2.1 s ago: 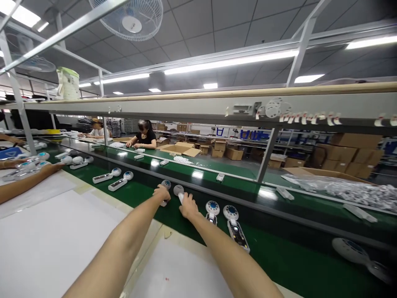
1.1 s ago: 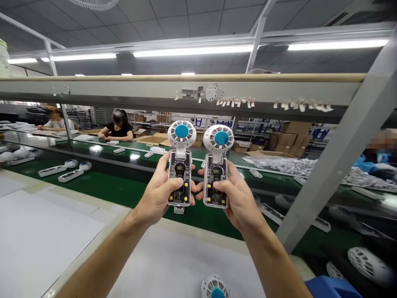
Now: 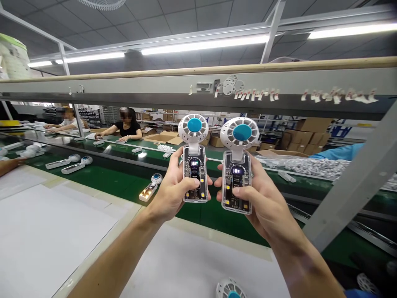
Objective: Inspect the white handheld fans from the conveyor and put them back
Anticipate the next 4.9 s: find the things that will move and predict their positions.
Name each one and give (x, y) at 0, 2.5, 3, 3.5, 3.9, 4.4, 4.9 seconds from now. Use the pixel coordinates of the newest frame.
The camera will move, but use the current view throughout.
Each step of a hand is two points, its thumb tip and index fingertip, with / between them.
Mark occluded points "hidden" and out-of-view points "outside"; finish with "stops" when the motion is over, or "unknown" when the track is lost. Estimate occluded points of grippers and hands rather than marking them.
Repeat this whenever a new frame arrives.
white handheld fan: (195, 159) (185, 193) (173, 192) stops
white handheld fan: (238, 166) (233, 202) (221, 208) stops
white handheld fan: hidden (204, 191) (204, 191) (201, 184) (193, 160) (195, 153) (196, 156)
white handheld fan: hidden hidden (225, 191) (217, 196) (238, 163) (236, 161) (237, 164)
left hand: (205, 178)/(192, 149) (191, 186)/(187, 186) (197, 190)/(190, 188) unknown
right hand: (230, 183)/(233, 152) (225, 196)/(229, 197) (230, 197)/(234, 194) (217, 197)/(219, 199) (237, 170)/(232, 171) (227, 174)/(230, 155) (230, 180)/(233, 150)

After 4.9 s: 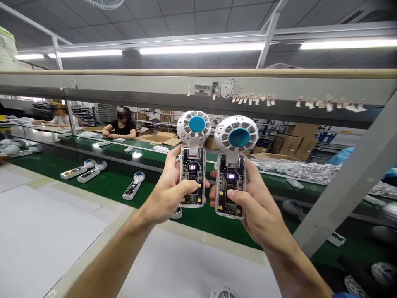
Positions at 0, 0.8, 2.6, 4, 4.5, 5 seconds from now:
white handheld fan: (194, 159) hidden (175, 182) (187, 205) stops
white handheld fan: (233, 167) (232, 167) (267, 186) (212, 210) stops
white handheld fan: hidden hidden hidden (158, 186) (182, 158) (191, 158)
white handheld fan: hidden (285, 212) (285, 212) (219, 193) (241, 163) (245, 163)
left hand: (201, 180)/(189, 148) (197, 174)/(184, 148) (195, 171)/(188, 172) (161, 188)/(156, 189) (183, 168)/(181, 159) (202, 174)/(185, 145)
right hand: (226, 184)/(230, 153) (224, 182)/(229, 154) (238, 177)/(242, 168) (218, 200)/(221, 203) (234, 175)/(230, 164) (231, 178)/(235, 154)

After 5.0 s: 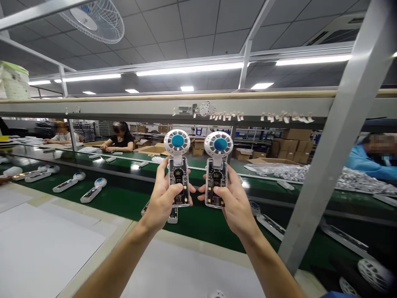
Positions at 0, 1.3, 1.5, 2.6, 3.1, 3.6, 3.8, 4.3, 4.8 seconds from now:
white handheld fan: (178, 168) (167, 177) (167, 176) (144, 183) (157, 191) (165, 197) (168, 205) (157, 200) (157, 200)
white handheld fan: (217, 170) (194, 178) (194, 179) (168, 201) (198, 209) (206, 211) (208, 212) (195, 210) (195, 210)
white handheld fan: hidden hidden hidden hidden (234, 216) (234, 216) (234, 216) (221, 204) (218, 193)
left hand: (186, 181)/(174, 157) (187, 184)/(178, 159) (187, 184)/(178, 158) (179, 178)/(172, 174) unknown
right hand: (213, 184)/(218, 163) (204, 189)/(209, 162) (205, 189)/(209, 162) (212, 189)/(222, 187) unknown

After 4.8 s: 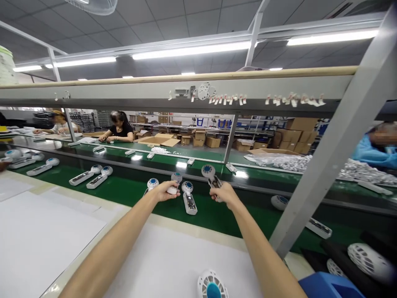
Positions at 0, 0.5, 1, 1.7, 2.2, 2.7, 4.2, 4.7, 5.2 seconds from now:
white handheld fan: (174, 184) (174, 153) (169, 157) (165, 159) (163, 159) (161, 159) (162, 158) (128, 168) (129, 174)
white handheld fan: (213, 182) (208, 155) (191, 159) (184, 162) (187, 161) (188, 162) (198, 164) (202, 178) (205, 189)
left hand: (180, 182)/(180, 185) (182, 165)/(176, 150) (183, 171)/(173, 144) (181, 171)/(174, 146) (182, 175)/(173, 146) (182, 177)/(172, 145) (179, 169)/(167, 145) (169, 165)/(156, 163) (156, 164)/(150, 169)
right hand: (209, 185)/(211, 188) (208, 171)/(210, 156) (204, 174)/(207, 156) (202, 176)/(206, 156) (205, 175)/(212, 150) (207, 180)/(219, 147) (209, 174)/(215, 154) unknown

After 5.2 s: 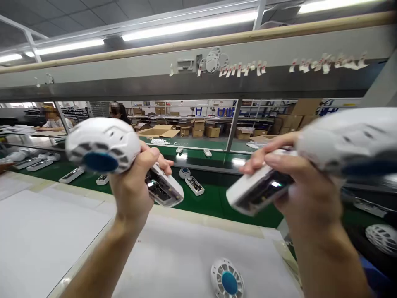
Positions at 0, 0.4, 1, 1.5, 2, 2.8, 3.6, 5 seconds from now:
white handheld fan: (130, 161) (166, 180) (152, 175) (145, 179) stops
white handheld fan: (227, 173) (227, 182) (220, 189) (227, 189) stops
white handheld fan: (192, 181) (192, 181) (192, 181) (181, 172) hidden (239, 164) hidden (157, 153)
left hand: (161, 149)/(155, 155) (179, 171)/(175, 172) (161, 177)/(155, 172) (177, 170)/(175, 172) (195, 158)/(192, 146) (218, 183)/(208, 153) (199, 166)/(187, 143) (187, 160)/(168, 150)

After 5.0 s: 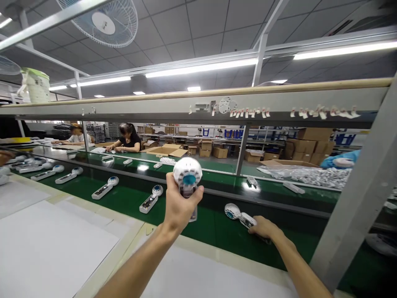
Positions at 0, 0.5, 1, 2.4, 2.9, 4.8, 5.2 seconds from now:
white handheld fan: (188, 186) (178, 186) (167, 186) (169, 203) stops
white handheld fan: hidden (239, 181) (244, 175) (242, 177) (243, 177) hidden (231, 196)

